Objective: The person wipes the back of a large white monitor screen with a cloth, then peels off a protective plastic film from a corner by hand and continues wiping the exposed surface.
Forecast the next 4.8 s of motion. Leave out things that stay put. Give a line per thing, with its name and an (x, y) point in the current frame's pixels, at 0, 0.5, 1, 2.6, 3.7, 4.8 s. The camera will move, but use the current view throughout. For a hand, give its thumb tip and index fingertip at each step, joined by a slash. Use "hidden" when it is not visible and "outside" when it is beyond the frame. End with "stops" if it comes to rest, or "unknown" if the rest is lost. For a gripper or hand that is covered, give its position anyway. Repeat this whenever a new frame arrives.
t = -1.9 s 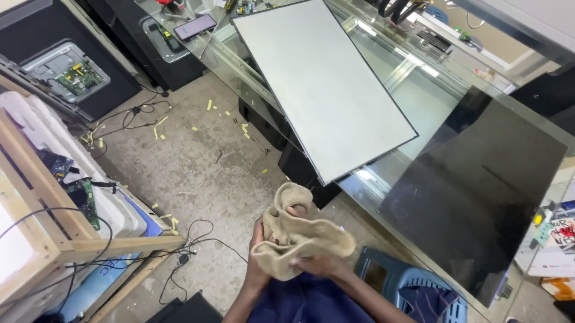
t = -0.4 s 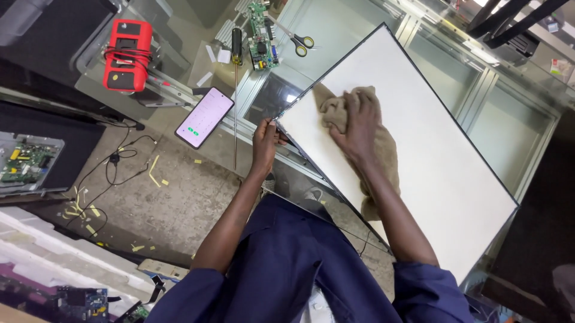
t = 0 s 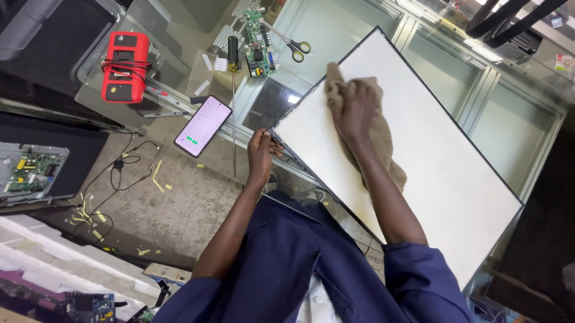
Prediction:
beige cloth: (367, 130) (379, 134) (397, 109) (446, 185) (444, 212) (537, 236)
left hand: (268, 134)/(271, 127) (268, 135)/(276, 136) (270, 137)/(279, 138) (269, 140)/(272, 139) (266, 139)/(272, 137) (262, 135)/(261, 136)
right hand: (330, 99)/(336, 86) (364, 114)/(370, 95) (380, 58)/(389, 41) (417, 166)/(416, 156) (432, 235)/(452, 226) (502, 236)/(539, 241)

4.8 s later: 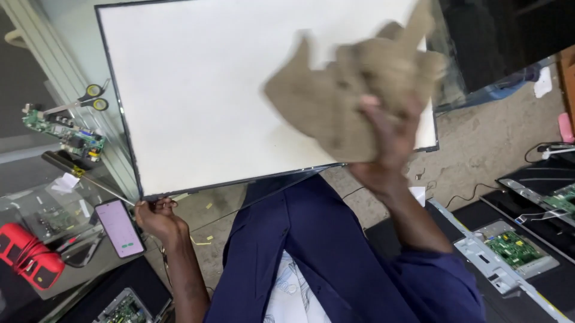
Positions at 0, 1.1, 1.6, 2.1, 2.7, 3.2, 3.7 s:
beige cloth: (359, 94) (362, 104) (178, 127) (161, 164) (217, 161) (272, 142) (183, 158)
right hand: (338, 122)/(357, 104) (373, 138)/(385, 90) (147, 160)/(127, 127) (173, 212)/(139, 196) (241, 205)/(211, 187) (266, 158)/(275, 120) (143, 175)/(132, 146)

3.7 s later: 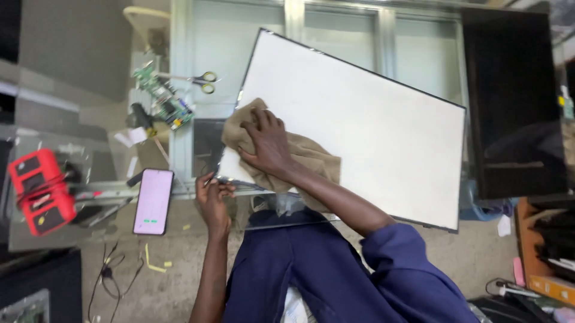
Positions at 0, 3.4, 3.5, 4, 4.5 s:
beige cloth: (279, 151) (465, 125) (475, 138) (450, 142) outside
left hand: (215, 181)/(214, 175) (194, 189)/(193, 183) (193, 189)/(194, 183) (201, 186)/(201, 180) (211, 187)/(208, 181)
right hand: (240, 151)/(243, 124) (435, 110)/(437, 90) (454, 107)/(469, 96) (411, 148)/(411, 126) outside

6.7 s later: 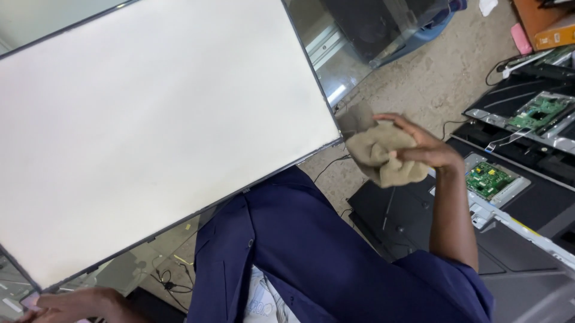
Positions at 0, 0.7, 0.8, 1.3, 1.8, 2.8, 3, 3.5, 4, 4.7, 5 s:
beige cloth: (385, 154) (353, 181) (352, 181) (340, 180) (334, 177) (335, 173) (335, 173) (336, 171) (322, 184) (343, 169) (334, 155)
left hand: (41, 301)/(32, 302) (164, 164)/(144, 158) (178, 156)/(154, 149) (215, 143)/(200, 135) (239, 145)/(225, 136) (340, 116)/(322, 127) (333, 119)/(321, 130) (333, 124)/(323, 134) (333, 138)/(324, 138) (309, 148)/(305, 149) (306, 149)/(303, 151)
right hand: (394, 156)/(376, 116) (364, 183)/(352, 140) (363, 182)/(353, 139) (359, 179)/(346, 137) (354, 176)/(349, 137) (346, 169)/(346, 128) (351, 170)/(350, 130) (349, 168)/(347, 132) (332, 185)/(332, 163) (345, 170)/(353, 143) (333, 162)/(337, 145)

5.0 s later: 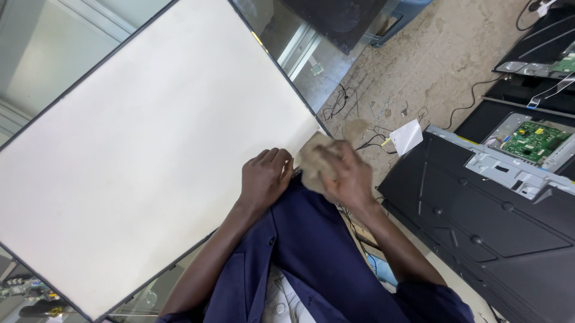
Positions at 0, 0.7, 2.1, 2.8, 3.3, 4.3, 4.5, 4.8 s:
beige cloth: (322, 160) (355, 158) (352, 172) (363, 103) (294, 104) (368, 76) (262, 96) (259, 121)
translucent white plastic film: (157, 156) (157, 156) (145, 156) (145, 158) (137, 163) (142, 163) (143, 163) (146, 165)
left hand: (290, 160)/(288, 162) (296, 164)/(295, 164) (230, 174)/(227, 162) (223, 171)/(219, 159) (225, 172)/(223, 160) (234, 173)/(234, 158) (234, 174)/(234, 158) (231, 173)/(225, 153)
right hand: (321, 167)/(323, 149) (360, 158)/(371, 124) (324, 202)/(303, 153) (365, 84)/(377, 53) (259, 142)/(243, 123) (373, 73)/(357, 71) (271, 65)/(273, 50) (247, 108)/(260, 70)

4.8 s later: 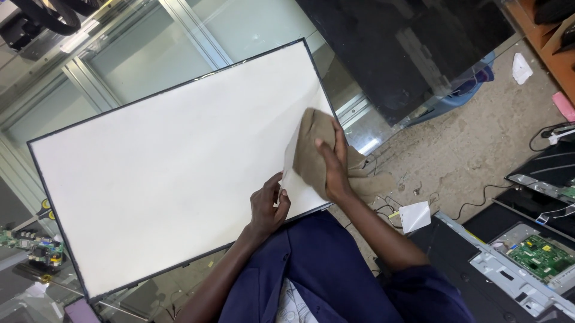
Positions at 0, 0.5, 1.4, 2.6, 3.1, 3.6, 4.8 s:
beige cloth: (322, 154) (341, 129) (333, 134) (343, 139) (474, 182) (423, 233) (369, 220)
left hand: (281, 191)/(284, 172) (281, 191)/(279, 165) (296, 196)/(310, 178) (308, 205)/(328, 191) (322, 211)/(329, 193) (324, 158)/(345, 146) (348, 149)/(353, 151)
right hand: (319, 141)/(333, 117) (350, 102)/(372, 84) (316, 133)/(316, 133) (330, 134)/(325, 127) (551, 206)/(489, 162) (441, 237)/(424, 194) (387, 225)/(369, 185)

